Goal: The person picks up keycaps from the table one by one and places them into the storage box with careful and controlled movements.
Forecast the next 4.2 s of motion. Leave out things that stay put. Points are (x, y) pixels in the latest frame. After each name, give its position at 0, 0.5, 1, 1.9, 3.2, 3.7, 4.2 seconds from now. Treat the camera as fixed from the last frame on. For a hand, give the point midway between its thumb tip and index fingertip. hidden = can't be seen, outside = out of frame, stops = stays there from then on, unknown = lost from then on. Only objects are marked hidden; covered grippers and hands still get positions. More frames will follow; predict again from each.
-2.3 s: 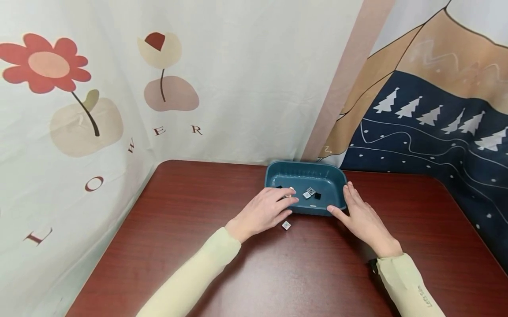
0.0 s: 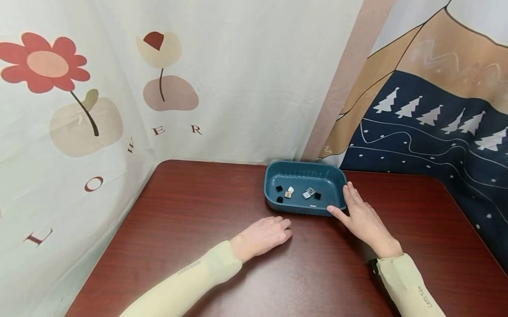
left hand: (276, 235) (275, 235) (280, 224) (296, 202) (301, 195) (302, 193) (303, 184)

